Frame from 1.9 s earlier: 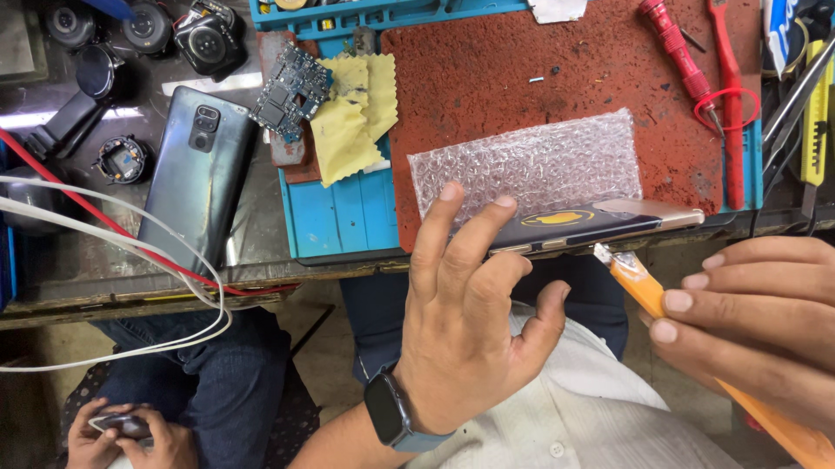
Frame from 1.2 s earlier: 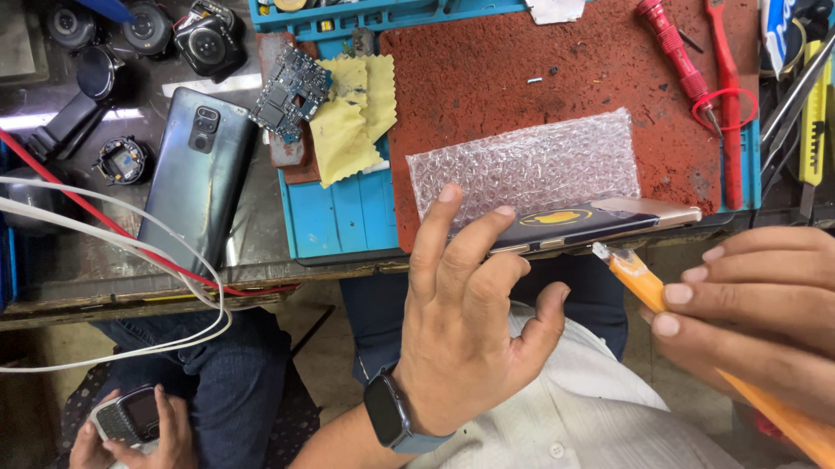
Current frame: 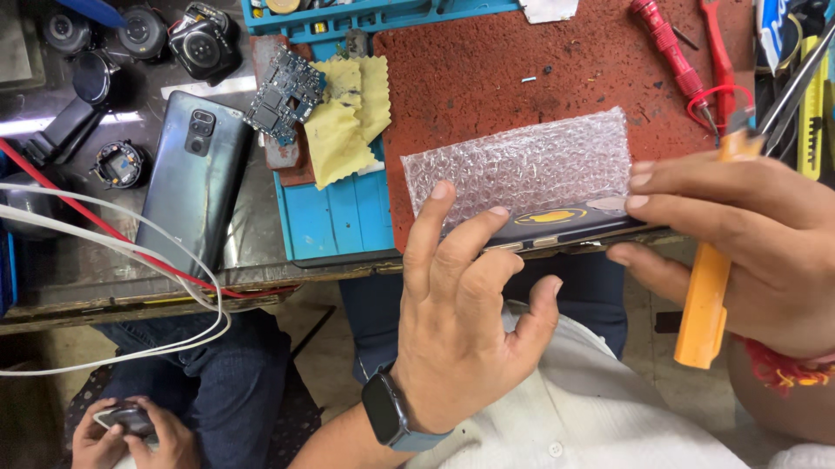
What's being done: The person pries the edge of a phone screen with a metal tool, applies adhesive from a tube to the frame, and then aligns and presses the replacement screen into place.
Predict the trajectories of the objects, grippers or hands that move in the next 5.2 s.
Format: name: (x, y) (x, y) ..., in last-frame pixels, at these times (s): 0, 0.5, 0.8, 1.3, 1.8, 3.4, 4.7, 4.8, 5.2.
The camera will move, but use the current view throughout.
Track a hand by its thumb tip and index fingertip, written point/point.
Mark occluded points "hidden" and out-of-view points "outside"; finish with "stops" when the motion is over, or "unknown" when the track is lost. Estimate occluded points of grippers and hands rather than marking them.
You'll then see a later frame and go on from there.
orange utility knife: (715, 248) (714, 251) (739, 257) (812, 218) hidden (822, 41) stops
metal tweezers: (793, 89) (793, 89) (793, 89) (793, 89) (793, 89) hidden (704, 259) stops
right hand: (624, 245)/(655, 198) (615, 239)/(640, 199) (627, 249)/(658, 201) (768, 291)/(763, 255) unknown

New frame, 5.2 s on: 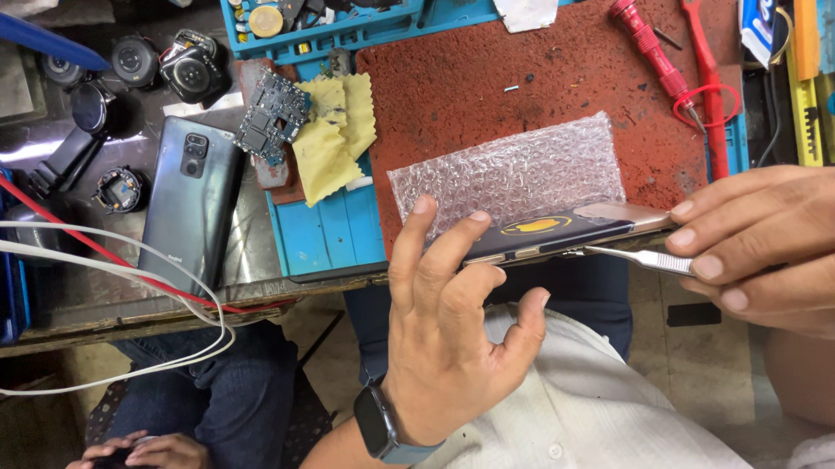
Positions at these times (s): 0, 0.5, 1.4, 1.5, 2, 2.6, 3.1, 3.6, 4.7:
metal tweezers: (691, 267) (687, 266) (683, 265) (683, 265) (671, 269) (687, 269) (691, 268) (695, 267) (682, 268)
right hand: (687, 282)/(738, 291) (684, 279)/(732, 289) (683, 271)/(736, 284) (681, 271)/(734, 283) (684, 285)/(730, 289) (687, 274)/(746, 288) (761, 286)/(817, 272) (708, 273)/(771, 268) (682, 272)/(735, 280)

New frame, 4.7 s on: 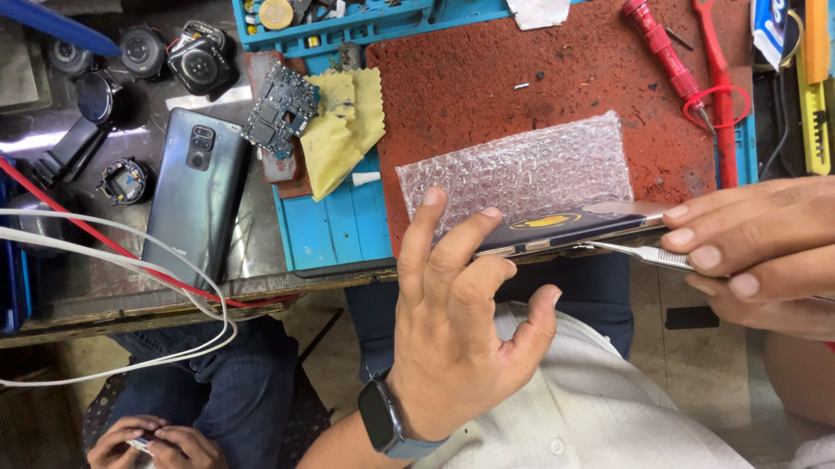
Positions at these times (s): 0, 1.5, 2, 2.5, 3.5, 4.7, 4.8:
right hand: (692, 269)/(748, 276) (688, 272)/(745, 286) (695, 275)/(732, 279) (689, 279)/(715, 283) (692, 292)/(744, 296) (688, 276)/(722, 284) (690, 276)/(728, 283)

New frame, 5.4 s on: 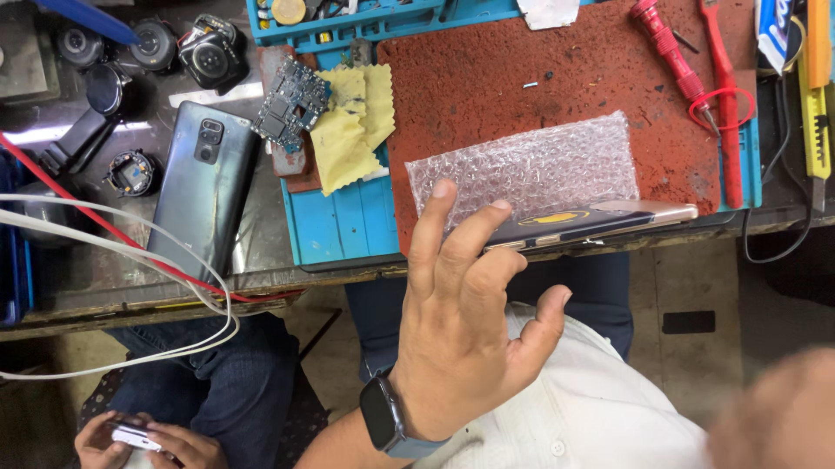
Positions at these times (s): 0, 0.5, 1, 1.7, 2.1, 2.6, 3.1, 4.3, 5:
metal tweezers: (716, 269) (728, 265) (704, 262) (699, 264) (698, 264) (699, 263) (699, 263) (698, 260) (706, 262)
right hand: (803, 363)/(801, 349) (745, 286)/(808, 261) (702, 279)/(773, 276) (698, 278)/(765, 275) (696, 276)/(762, 275) (700, 276)/(769, 274) (704, 276)/(769, 272) (706, 268)/(765, 267) (716, 272)/(786, 270)

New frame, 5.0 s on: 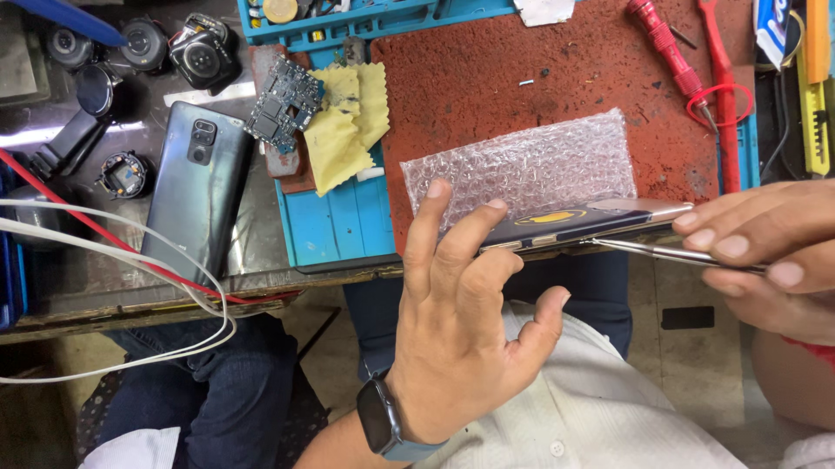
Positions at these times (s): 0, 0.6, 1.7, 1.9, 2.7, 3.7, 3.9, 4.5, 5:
right hand: (714, 269)/(785, 267) (705, 268)/(769, 269) (693, 264)/(757, 272) (692, 267)/(752, 271) (697, 270)/(761, 273) (688, 267)/(752, 269) (689, 268)/(753, 268) (699, 264)/(765, 266) (696, 266)/(758, 269)

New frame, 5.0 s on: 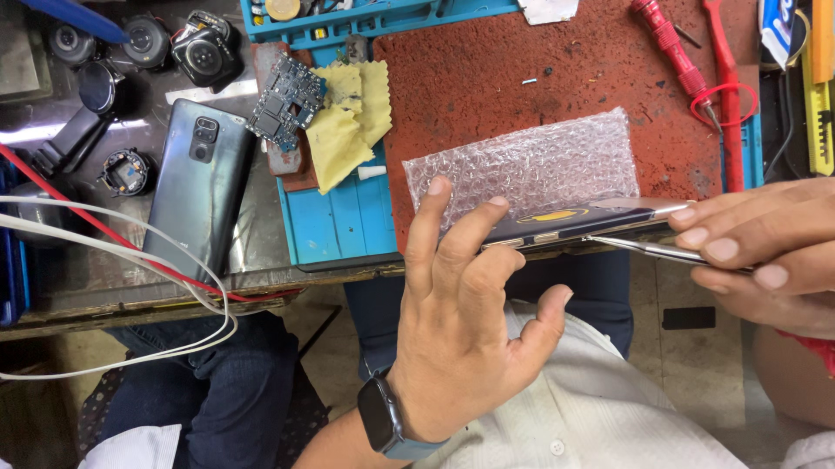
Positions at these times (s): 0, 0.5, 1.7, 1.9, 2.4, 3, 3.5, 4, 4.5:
metal tweezers: (699, 258) (698, 260) (692, 259) (682, 261) (725, 356) (811, 105) (682, 349) (627, 336) (612, 341)
right hand: (698, 266)/(762, 269) (696, 269)/(756, 269) (688, 265)/(747, 266) (683, 266)/(743, 267) (777, 376)/(789, 371) (782, 159)/(779, 109) (625, 279)/(643, 249) (595, 258)/(599, 245) (590, 264)/(585, 254)

